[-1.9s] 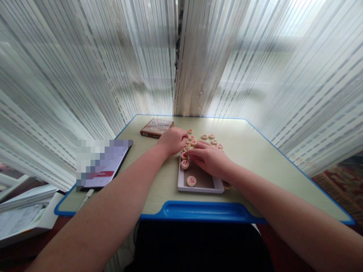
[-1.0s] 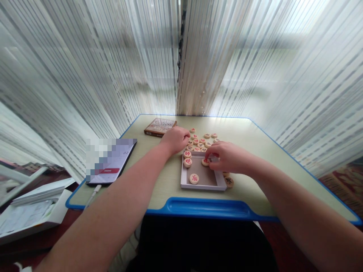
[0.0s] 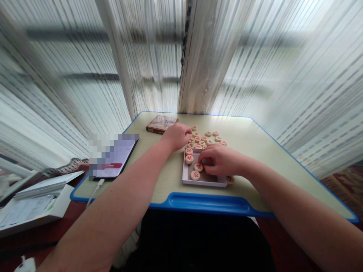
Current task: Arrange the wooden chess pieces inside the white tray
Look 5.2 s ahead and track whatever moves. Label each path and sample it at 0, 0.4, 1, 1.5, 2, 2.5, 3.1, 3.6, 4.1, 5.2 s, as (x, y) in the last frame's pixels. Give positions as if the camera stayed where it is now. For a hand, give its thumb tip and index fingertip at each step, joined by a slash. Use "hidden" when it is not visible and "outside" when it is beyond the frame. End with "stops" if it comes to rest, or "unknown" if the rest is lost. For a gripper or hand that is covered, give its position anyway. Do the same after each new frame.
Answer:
round wooden chess piece, red character: (195, 175) (195, 175) (195, 175) (195, 175) (195, 175) (195, 175) (195, 173) (198, 167) (188, 166) (188, 166)
round wooden chess piece, red character: (199, 167) (195, 166) (193, 168) (190, 168) (190, 168) (188, 168) (188, 168) (188, 168) hidden hidden
left hand: (187, 134)/(191, 135) (187, 134)/(191, 136) (186, 137)/(192, 137) (186, 137)/(192, 137) (186, 137)/(192, 138) (186, 137)/(191, 138) (184, 137)/(190, 137) (183, 138)/(190, 139) (179, 130)/(184, 131) (180, 131)/(185, 132)
right hand: (207, 167)/(200, 167) (201, 168)/(196, 166) (198, 167)/(197, 166) (196, 169)/(195, 169) (195, 167)/(196, 167) (195, 166)/(197, 165) (196, 173)/(200, 169) (200, 168)/(200, 164) (193, 169)/(190, 164) (191, 169)/(188, 168)

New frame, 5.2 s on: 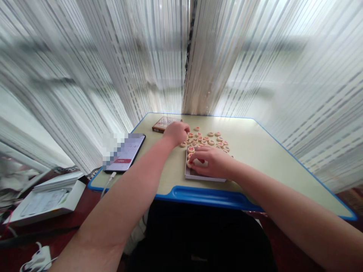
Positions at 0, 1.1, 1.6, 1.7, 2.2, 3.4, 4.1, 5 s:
left hand: (184, 131)/(188, 132) (192, 139)/(194, 137) (199, 136)/(196, 136) (196, 133)/(195, 135) (187, 140)/(188, 140) (187, 131)/(189, 133) stops
right hand: (193, 166)/(190, 165) (221, 137)/(221, 138) (215, 143)/(214, 139) (217, 141)/(215, 139) (227, 136)/(222, 135) (211, 132)/(209, 133) (197, 128)/(200, 129) (196, 145)/(197, 145)

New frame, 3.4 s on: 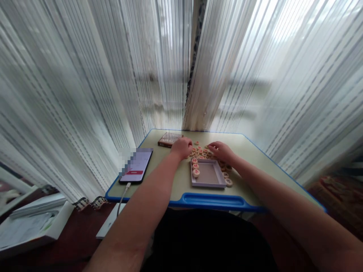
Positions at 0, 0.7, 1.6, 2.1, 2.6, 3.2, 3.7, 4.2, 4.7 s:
round wooden chess piece, red character: hidden hidden (200, 156) (203, 160) (204, 158) (205, 160) (204, 163) (206, 167) (206, 167)
left hand: (189, 144)/(191, 146) (188, 144)/(189, 147) (190, 144)/(191, 147) (191, 144)/(191, 148) (192, 146)/(193, 150) (194, 148)/(192, 151) (196, 147)/(193, 150) (196, 150)/(191, 152) (194, 155)/(191, 158)
right hand: (209, 146)/(208, 146) (197, 142)/(199, 142) (199, 157)/(200, 157) (203, 160)/(202, 160) (203, 158)/(203, 158) (204, 159)/(204, 160) (207, 160)/(205, 161) (212, 169)/(207, 169) (212, 170)/(208, 169)

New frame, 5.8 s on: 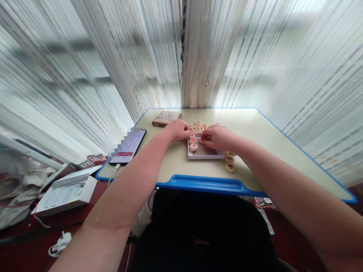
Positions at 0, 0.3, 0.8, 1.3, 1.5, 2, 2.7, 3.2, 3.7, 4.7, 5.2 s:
round wooden chess piece, red character: (202, 141) (200, 149) (197, 151) (195, 152) (193, 153) (193, 153) (186, 161) stops
right hand: (203, 141)/(203, 139) (202, 149)/(201, 147) (202, 153)/(197, 152) (199, 152)/(198, 152) (198, 152)/(199, 152) (198, 150)/(200, 151) (197, 145)/(200, 147) (197, 139)/(201, 141) (208, 131)/(206, 132) (210, 135)/(209, 137) (211, 135)/(208, 137)

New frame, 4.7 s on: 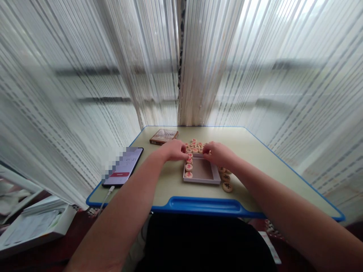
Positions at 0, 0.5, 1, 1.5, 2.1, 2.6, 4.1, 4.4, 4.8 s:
white square tray: (201, 168) (201, 168) (197, 175) stops
left hand: (188, 157)/(184, 157) (186, 150)/(187, 153) (187, 152)/(183, 157) (191, 143)/(191, 146) (184, 147)/(191, 148) (182, 147)/(190, 147) (180, 148)/(188, 147) (180, 148)/(187, 148) (179, 145)/(188, 144)
right hand: (206, 154)/(204, 156) (206, 154)/(204, 156) (203, 159)/(200, 160) (216, 147)/(215, 147) (216, 150)/(210, 147) (212, 150)/(214, 152) (208, 146)/(200, 145) (208, 152)/(195, 152) (218, 140)/(217, 144)

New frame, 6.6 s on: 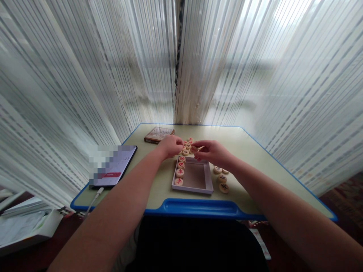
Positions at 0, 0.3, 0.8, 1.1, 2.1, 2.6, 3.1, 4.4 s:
round wooden chess piece, red character: (194, 150) (196, 153) (195, 158) (194, 157) (192, 171) (191, 176) (189, 178) (186, 179)
left hand: (181, 147)/(183, 148) (182, 149)/(181, 153) (183, 151)/(179, 156) (183, 150)/(178, 156) (183, 151)/(181, 155) stops
right hand: (194, 152)/(189, 148) (195, 156)/(193, 152) (193, 161)/(191, 160) (193, 161)/(191, 158) (191, 172)/(193, 169) (193, 179)/(192, 173) (192, 181)/(190, 178) (192, 181)/(193, 180)

